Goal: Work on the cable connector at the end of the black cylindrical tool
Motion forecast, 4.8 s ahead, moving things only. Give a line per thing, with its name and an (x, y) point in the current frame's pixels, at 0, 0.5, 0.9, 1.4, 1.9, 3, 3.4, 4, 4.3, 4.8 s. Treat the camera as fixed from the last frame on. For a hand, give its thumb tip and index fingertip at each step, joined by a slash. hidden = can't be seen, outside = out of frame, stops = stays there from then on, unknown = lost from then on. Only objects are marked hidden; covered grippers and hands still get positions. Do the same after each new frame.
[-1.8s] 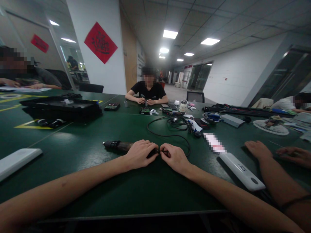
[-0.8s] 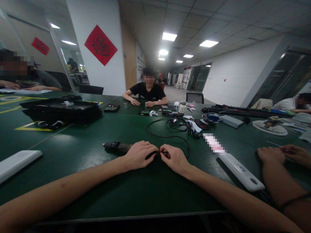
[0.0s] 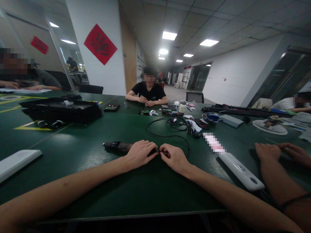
black cylindrical electric screwdriver: (130, 148) (130, 148) (130, 148) (130, 148) (130, 148) (130, 149) (130, 148) (130, 149) (128, 146) (88, 130)
black cable with connector: (180, 137) (180, 137) (180, 137) (180, 137) (180, 137) (180, 136) (180, 136) (180, 136) (179, 137) (144, 137)
left hand: (157, 154)/(157, 150) (157, 154)/(158, 150) (157, 154)/(157, 150) (157, 154)/(158, 150) (157, 154)/(157, 150) (157, 154)/(157, 150) (157, 154)/(158, 150) (157, 153)/(157, 149) (154, 151)/(155, 150) (115, 127)/(115, 127)

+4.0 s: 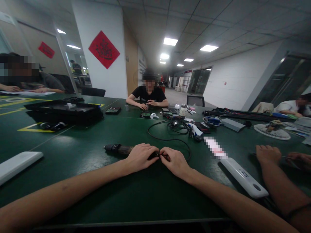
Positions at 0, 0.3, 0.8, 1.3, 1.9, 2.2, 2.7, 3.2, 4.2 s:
black cylindrical electric screwdriver: (130, 151) (129, 149) (90, 132) (84, 132) (137, 144) (136, 143) (130, 147) (129, 151) (129, 152)
black cable with connector: (181, 140) (180, 140) (145, 140) (140, 140) (179, 139) (181, 139) stops
left hand: (158, 157)/(158, 152) (155, 155)/(156, 153) (116, 129)/(116, 129) (118, 132)/(119, 131) (148, 159)/(155, 150) (147, 154)/(151, 144) (154, 156)/(156, 150) (156, 155)/(158, 151) (156, 158)/(156, 154)

